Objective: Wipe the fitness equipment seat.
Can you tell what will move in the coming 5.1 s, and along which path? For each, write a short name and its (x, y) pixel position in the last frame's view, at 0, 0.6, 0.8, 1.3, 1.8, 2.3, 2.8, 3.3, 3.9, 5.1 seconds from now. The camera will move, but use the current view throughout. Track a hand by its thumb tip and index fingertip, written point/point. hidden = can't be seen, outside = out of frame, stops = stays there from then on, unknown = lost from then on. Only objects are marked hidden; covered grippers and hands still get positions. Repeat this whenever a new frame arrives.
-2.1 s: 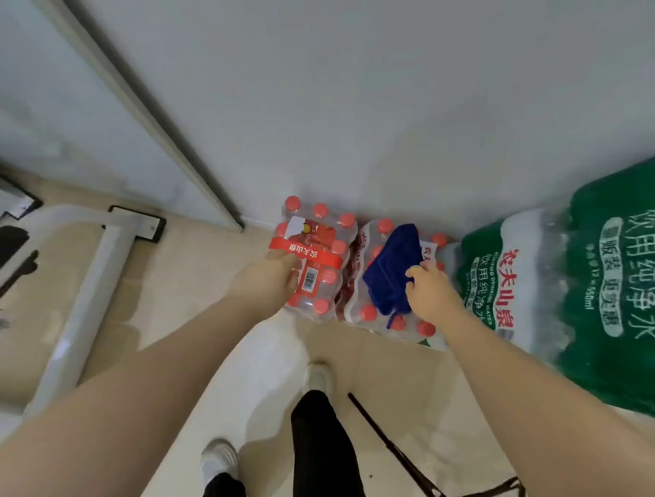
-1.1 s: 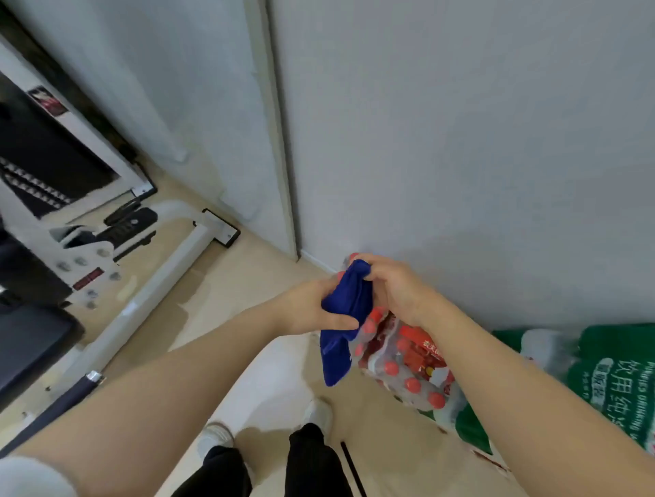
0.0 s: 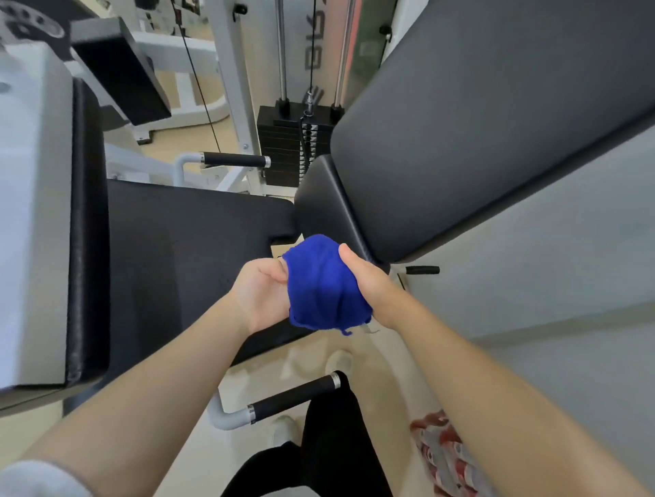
blue towel: (323, 286) (267, 206) (266, 215) (267, 221) (267, 220) (267, 202) (263, 203) (256, 204) (249, 206) (229, 232)
left hand: (300, 279)/(320, 263) (254, 204)/(270, 198) (258, 211)/(273, 209) (252, 246)/(242, 202) (251, 246)/(241, 200) (250, 245)/(240, 201) (250, 246)/(239, 200) (249, 247)/(223, 198) (237, 252)/(202, 220) (237, 256)/(203, 223)
right hand: (336, 245)/(327, 262) (257, 204)/(259, 191) (261, 211)/(257, 193) (275, 231)/(262, 208) (282, 239)/(269, 219) (278, 214)/(271, 202) (271, 211)/(262, 199) (267, 212)/(254, 202) (261, 213)/(247, 201) (241, 239)/(220, 231)

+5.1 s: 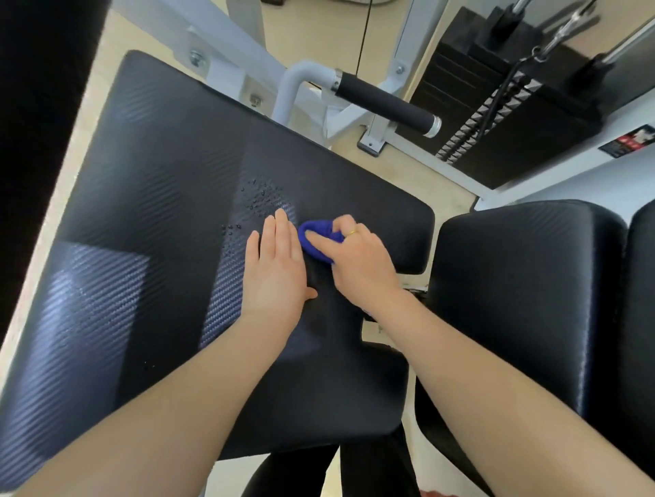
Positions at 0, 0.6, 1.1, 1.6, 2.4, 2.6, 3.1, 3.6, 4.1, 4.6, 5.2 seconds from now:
blue towel: (320, 237) (322, 214) (306, 219) (301, 202) (283, 154) (276, 213) (260, 232) (259, 211) (243, 218) (230, 212) (231, 117)
left hand: (315, 281)/(287, 209) (316, 281)/(283, 211) (312, 263)/(264, 186) (299, 265)/(237, 181) (299, 260)/(233, 180) (298, 258)/(232, 181) (272, 258)/(189, 190) (255, 259)/(184, 197) (254, 257)/(185, 198) (254, 252)/(186, 194) (226, 210)/(145, 134)
right hand: (333, 257)/(307, 229) (342, 238)/(314, 216) (329, 244)/(302, 217) (327, 220)/(298, 201) (302, 176)/(276, 150) (302, 235)/(271, 214) (288, 251)/(253, 235) (289, 215)/(257, 212) (275, 232)/(237, 218) (250, 229)/(217, 215) (250, 122)/(218, 107)

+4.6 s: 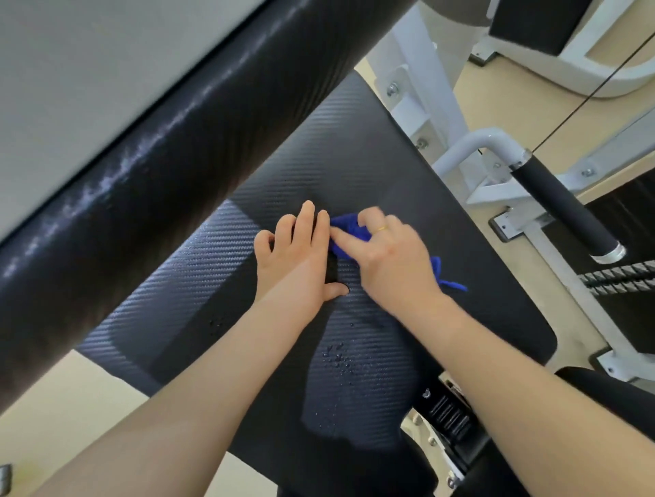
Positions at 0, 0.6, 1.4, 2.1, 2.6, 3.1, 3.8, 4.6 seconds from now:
blue towel: (349, 232) (397, 152) (347, 174) (350, 94) (338, 95) (374, 182) (302, 199) (325, 231)
left hand: (349, 278)/(324, 199) (347, 228)/(322, 137) (354, 231)/(323, 135) (354, 197)/(323, 132) (309, 193)/(284, 152) (304, 240)/(249, 165) (300, 243)/(244, 174) (328, 292)/(261, 208)
right hand: (358, 256)/(337, 229) (413, 163)/(391, 139) (362, 199)/(350, 177) (374, 95)/(358, 82) (356, 102)/(346, 85) (314, 137)/(309, 131) (320, 209)/(287, 178) (333, 255)/(315, 213)

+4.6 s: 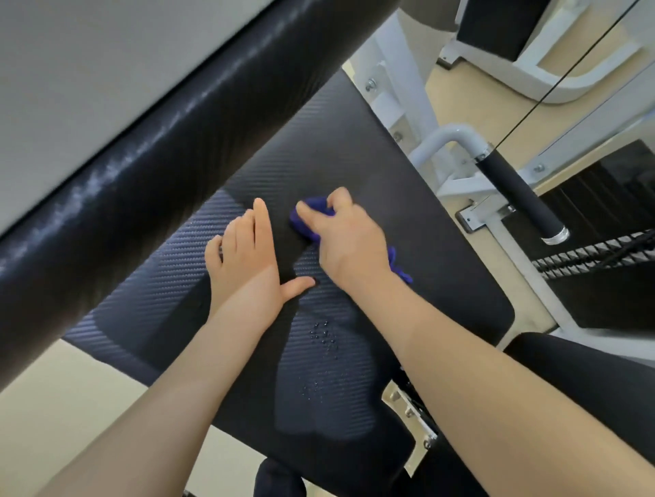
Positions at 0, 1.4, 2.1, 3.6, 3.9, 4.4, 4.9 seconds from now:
blue towel: (311, 216) (342, 301) (351, 318) (339, 332) (326, 322) (285, 340) (254, 336)
left hand: (315, 272)/(252, 193) (303, 323)/(289, 267) (309, 375)/(302, 297) (302, 360)/(300, 296) (306, 368)/(299, 295) (263, 380)/(238, 305) (234, 374)/(195, 293)
right hand: (320, 239)/(302, 200) (358, 315)/(328, 281) (369, 331)/(341, 299) (359, 341)/(346, 317) (337, 344)/(326, 320) (300, 361)/(282, 327) (279, 355)/(249, 331)

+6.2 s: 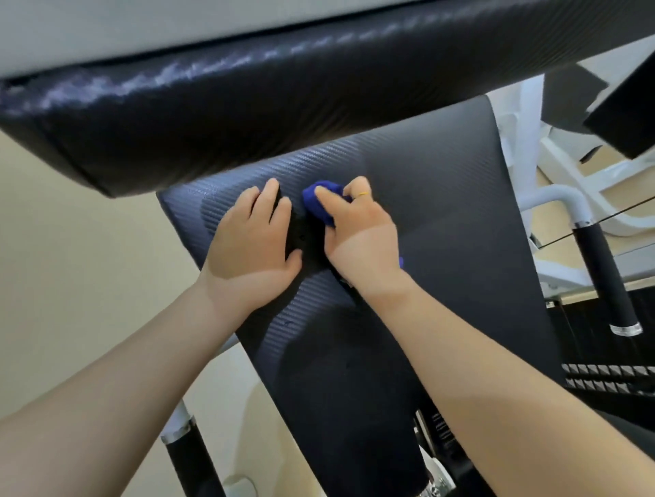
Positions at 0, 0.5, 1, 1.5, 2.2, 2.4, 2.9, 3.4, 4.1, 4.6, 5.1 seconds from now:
blue towel: (321, 200) (341, 163) (342, 146) (271, 170) (219, 252) (296, 205) (309, 219) (302, 265) (288, 362) (291, 380) (288, 391)
left hand: (292, 253)/(280, 200) (279, 236)/(278, 209) (246, 218)/(250, 180) (171, 252)/(165, 209) (180, 288)/(195, 248) (197, 290)/(204, 255) (211, 298)/(212, 257) (233, 335)/(247, 294) (264, 361)/(251, 318) (259, 362)/(252, 344) (263, 362)/(252, 340)
right hand: (331, 216)/(322, 188) (352, 171)/(342, 146) (351, 150)/(337, 125) (271, 175)/(267, 144) (225, 278)/(205, 240) (297, 222)/(290, 184) (316, 237)/(303, 195) (306, 283)/(296, 238) (302, 407)/(275, 357) (300, 410)/(271, 368) (290, 415)/(277, 366)

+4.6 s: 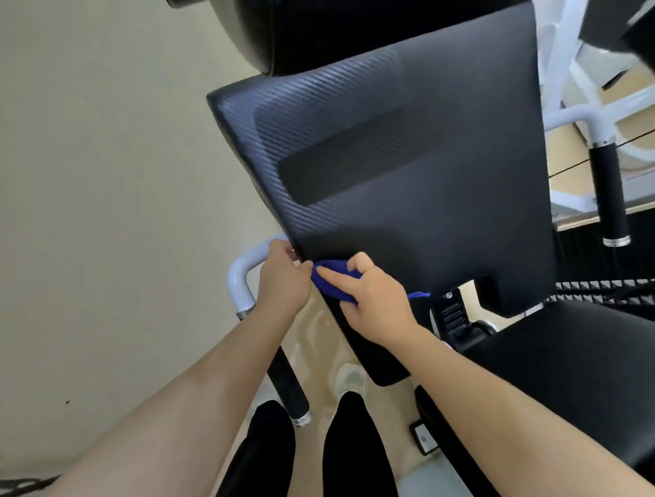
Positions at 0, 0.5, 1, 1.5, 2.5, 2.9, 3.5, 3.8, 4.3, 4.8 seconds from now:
blue towel: (335, 277) (332, 285) (378, 294) (393, 315) (362, 389) (363, 283) (350, 254) (286, 260) (249, 188) (217, 132)
left hand: (307, 262)/(298, 249) (311, 262)/(296, 247) (342, 295)/(319, 268) (348, 310)/(338, 307) (330, 322)/(336, 310) (264, 342)/(269, 317) (233, 323)/(234, 306) (202, 282)/(207, 260) (188, 240)/(200, 226) (211, 201)/(215, 177)
right hand: (343, 299)/(318, 267) (335, 303)/(322, 265) (376, 312)/(381, 274) (384, 337)/(404, 298) (413, 398)/(390, 393) (319, 317)/(317, 313) (322, 292)/(319, 292) (304, 261)/(296, 258) (282, 200)/(271, 196) (255, 143)/(229, 136)

